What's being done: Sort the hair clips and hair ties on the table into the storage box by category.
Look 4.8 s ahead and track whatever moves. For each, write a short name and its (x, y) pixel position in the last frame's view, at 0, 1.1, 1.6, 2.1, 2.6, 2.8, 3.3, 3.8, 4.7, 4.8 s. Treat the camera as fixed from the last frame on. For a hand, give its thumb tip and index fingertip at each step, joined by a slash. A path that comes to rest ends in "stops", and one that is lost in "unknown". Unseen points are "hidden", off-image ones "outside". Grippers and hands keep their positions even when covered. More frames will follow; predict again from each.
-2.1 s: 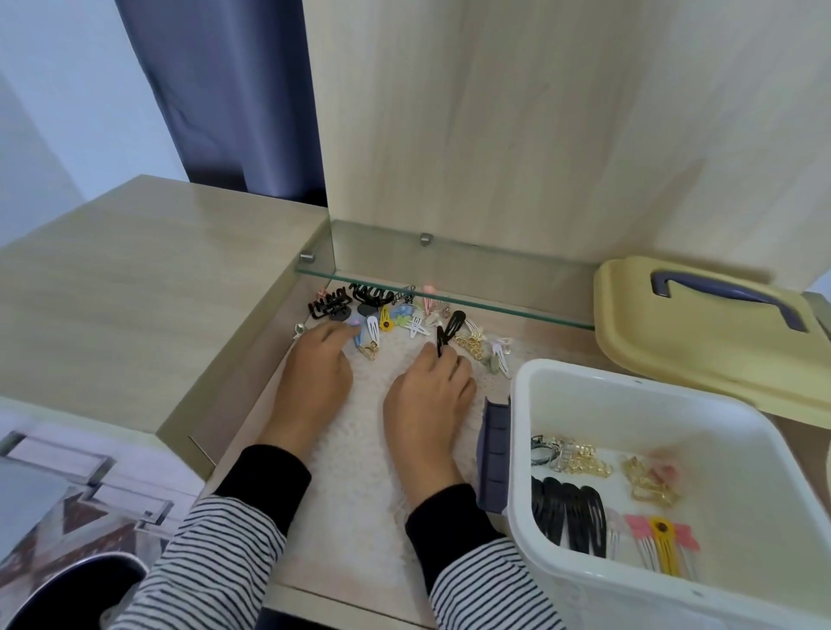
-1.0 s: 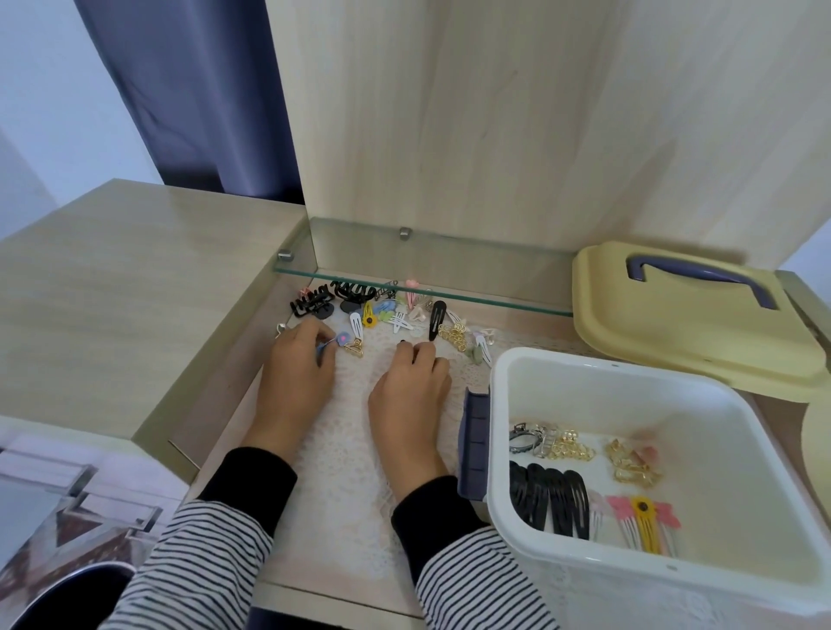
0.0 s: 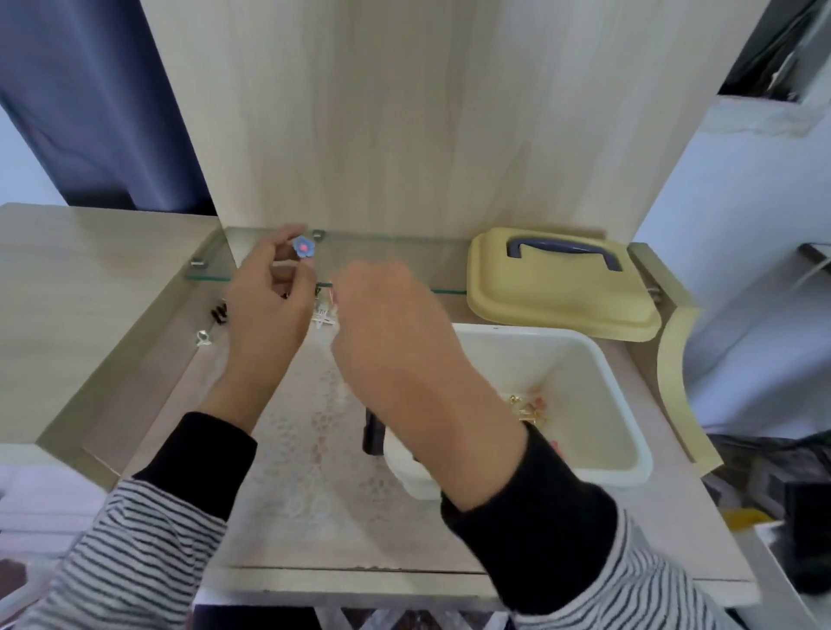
blue flower snap clip: (303, 247) (448, 305) (448, 307) (476, 312) (512, 438) (523, 458) (511, 454) stops
left hand: (307, 260)/(310, 224) (453, 311)/(464, 295) (452, 313)/(464, 295) (481, 322)/(490, 303) (515, 445)/(525, 432) (525, 461)/(529, 453) (525, 432)/(525, 401) (390, 310)/(401, 297) (261, 337)/(267, 326) (270, 331)/(274, 320)
right hand: (350, 301)/(332, 299) (470, 417)/(458, 424) (459, 417)/(439, 429) (528, 345)/(513, 346) (544, 344)/(523, 342) (544, 344)/(524, 343) (541, 349)/(522, 346) (491, 297)/(476, 284) (309, 352)/(332, 317) (321, 355)/(348, 317)

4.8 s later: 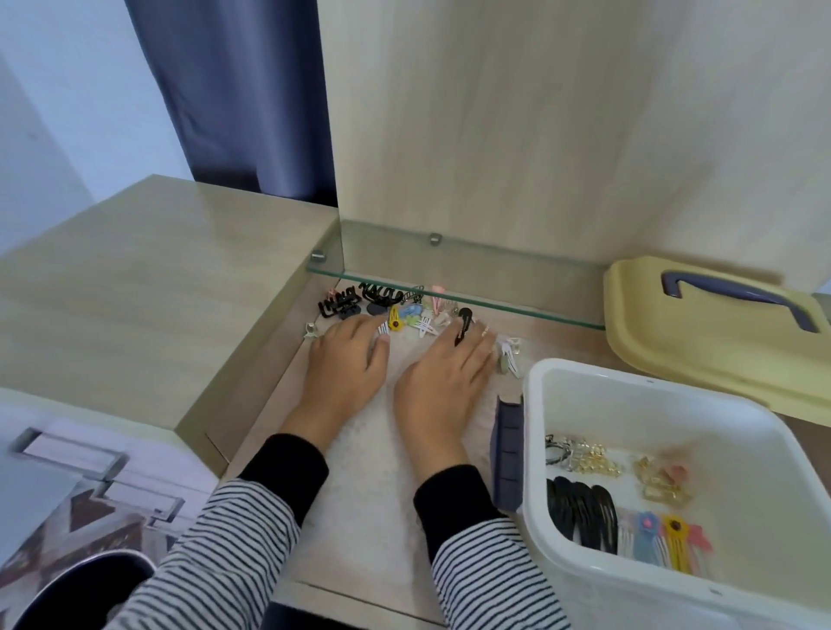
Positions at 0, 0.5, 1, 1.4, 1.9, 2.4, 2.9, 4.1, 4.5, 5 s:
white snap clip with purple star: (383, 329) (383, 340) (365, 323) (355, 302) (411, 263) (618, 404) (617, 463) (633, 532) (623, 526) (623, 526)
large gold claw clip: (482, 344) (460, 341) (427, 344) (418, 341) (488, 310) (657, 442) (619, 458) (640, 462) stops
left hand: (381, 337)/(381, 323) (373, 333)/(382, 337) (367, 329)/(361, 328) (353, 311)/(356, 295) (415, 271)/(424, 251) (617, 410)/(633, 396) (614, 456)/(649, 463) (655, 523)/(648, 510) (686, 438)/(673, 434) (458, 315)/(468, 305)
right hand: (425, 368)/(458, 331) (425, 375)/(452, 333) (422, 370)/(437, 348) (418, 369)/(427, 344) (459, 316)/(486, 299) (657, 450)/(639, 426) (656, 458)/(625, 442) (696, 450)/(660, 434) (696, 441)/(661, 419) (607, 357)/(603, 329)

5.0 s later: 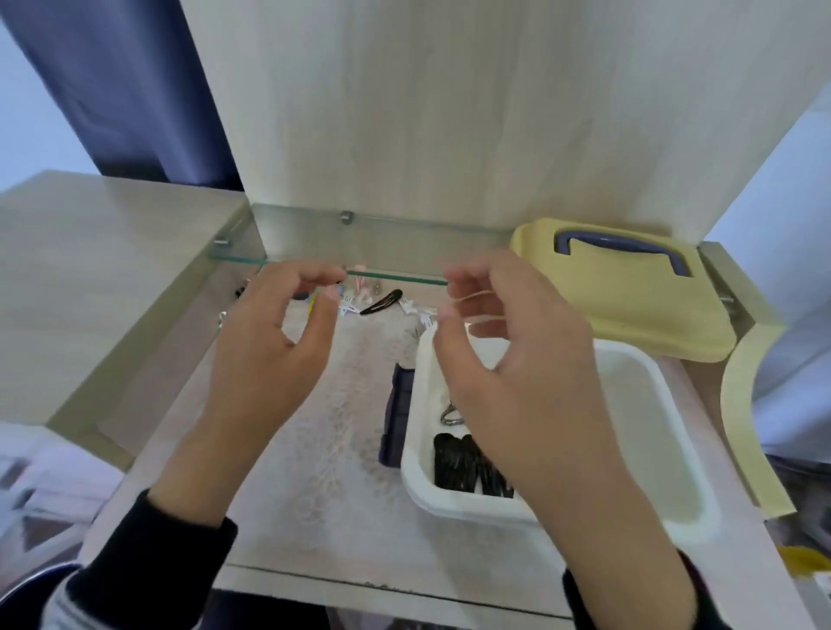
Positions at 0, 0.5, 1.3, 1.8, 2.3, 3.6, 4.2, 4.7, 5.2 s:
small gold claw clip: (276, 352) (276, 352) (276, 350) (257, 340) hidden hidden hidden hidden hidden
small olive green claw clip: (417, 334) (417, 334) (388, 330) hidden hidden hidden hidden hidden hidden
left hand: (330, 285)/(342, 275) (252, 344)/(258, 322) (277, 357)/(285, 341) (265, 343)/(268, 327) (323, 284)/(323, 257) (546, 433)/(557, 413) (457, 310)/(471, 302) (264, 330)/(275, 308) (276, 353)/(260, 320)
right hand: (443, 309)/(438, 283) (299, 365)/(333, 317) (361, 362)/(379, 338) (312, 370)/(313, 338) (320, 277)/(308, 247) (600, 381)/(563, 372) (543, 309)/(530, 292) (298, 348)/(298, 295) (317, 376)/(339, 338)

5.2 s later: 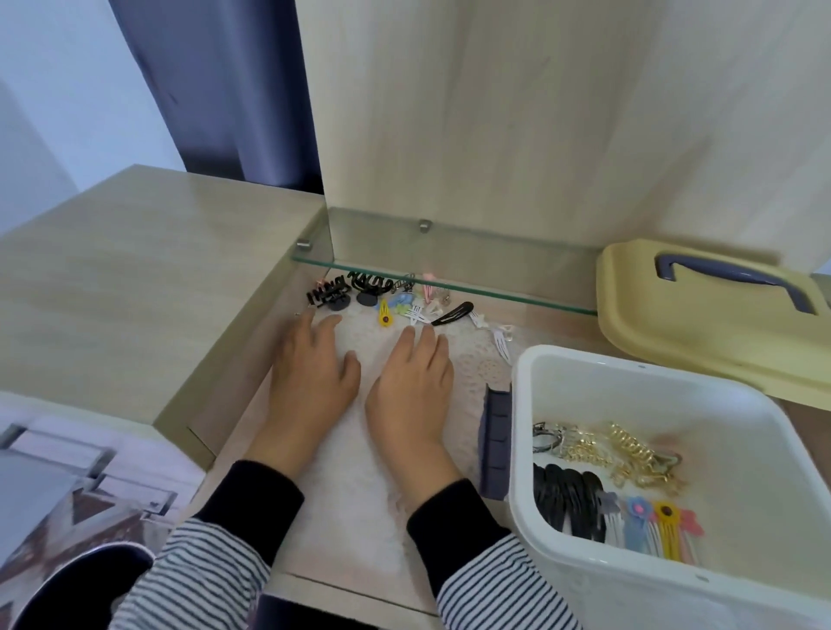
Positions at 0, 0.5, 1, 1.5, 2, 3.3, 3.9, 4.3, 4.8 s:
black rectangular claw clip: (328, 294) (334, 292) (347, 305) (339, 303) (337, 297) (323, 300) (594, 333) (591, 433) (578, 450)
black looped claw clip: (371, 284) (371, 284) (371, 284) (371, 284) (375, 278) (368, 337) (640, 395) (644, 440) (613, 449)
left hand: (346, 359)/(331, 324) (351, 315)/(330, 286) (344, 322)/(338, 305) (349, 309)/(332, 297) (342, 301)/(332, 276) (348, 297)/(341, 280) (603, 336)/(608, 309) (588, 420)/(583, 392) (561, 415)/(562, 409)
right hand: (387, 386)/(409, 348) (385, 323)/(408, 301) (389, 314)/(390, 284) (373, 314)/(398, 273) (372, 315)/(366, 270) (377, 380)/(382, 338) (657, 404)/(653, 384) (665, 437)/(633, 426) (627, 450)/(592, 429)

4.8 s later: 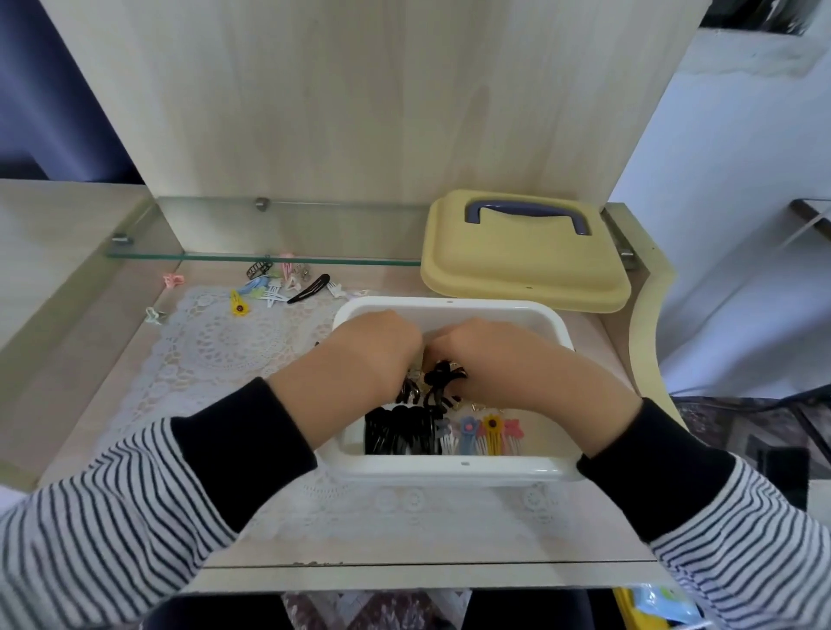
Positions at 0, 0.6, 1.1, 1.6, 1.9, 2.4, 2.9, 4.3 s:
black rectangular claw clip: (406, 388) (385, 394) stops
small pale green claw clip: (154, 316) (154, 316) (154, 316) (154, 316) (152, 319) (147, 324) (142, 330) (442, 365)
yellow sunflower snap clip: (239, 304) (239, 304) (239, 304) (239, 304) (242, 304) (239, 310) hidden (491, 437)
left hand: (389, 361)/(396, 356) (400, 317)/(414, 301) (174, 305)/(181, 275) (182, 354)/(159, 330) (182, 332)/(157, 304) (158, 340)/(172, 316) (151, 328)/(161, 320) (453, 376)/(460, 363)
right hand: (449, 380)/(421, 368) (451, 313)/(429, 307) (219, 307)/(211, 281) (238, 367)/(240, 322) (223, 345)/(224, 296) (240, 349)/(238, 333) (192, 357)/(173, 334) (490, 403)/(468, 426)

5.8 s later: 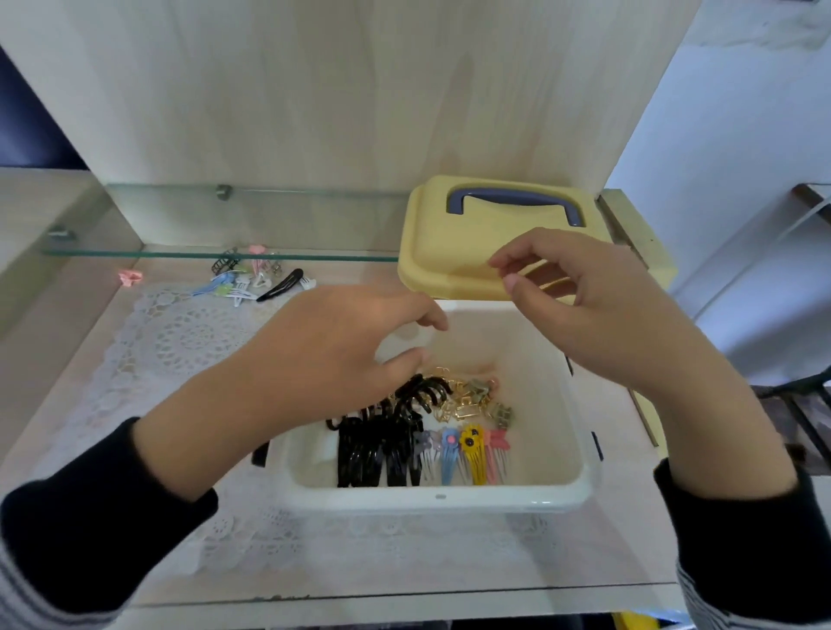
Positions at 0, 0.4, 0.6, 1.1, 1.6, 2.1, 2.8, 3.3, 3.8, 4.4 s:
white snap clip with green ornament: hidden hidden hidden (234, 295) (234, 295) (224, 308) (204, 307) (131, 242) (254, 233) (436, 426)
white snap clip with pale pink ornament: (319, 307) (319, 307) (319, 307) (319, 307) (312, 298) hidden hidden hidden (270, 281) (473, 422)
left hand: (431, 349)/(451, 319) (269, 320)/(286, 293) (195, 343)/(205, 306) (168, 371)/(162, 345) (199, 314)/(217, 279) (195, 314)/(203, 310) (206, 311)/(198, 310) (95, 242)/(98, 223) (217, 208)/(204, 198) (448, 401)/(451, 398)
right hand: (512, 274)/(489, 265) (326, 288)/(324, 264) (163, 339)/(162, 294) (212, 377)/(241, 317) (247, 337)/(288, 295) (253, 336)/(288, 298) (261, 356)/(266, 334) (124, 359)/(130, 331) (277, 273)/(264, 279) (467, 404)/(462, 403)

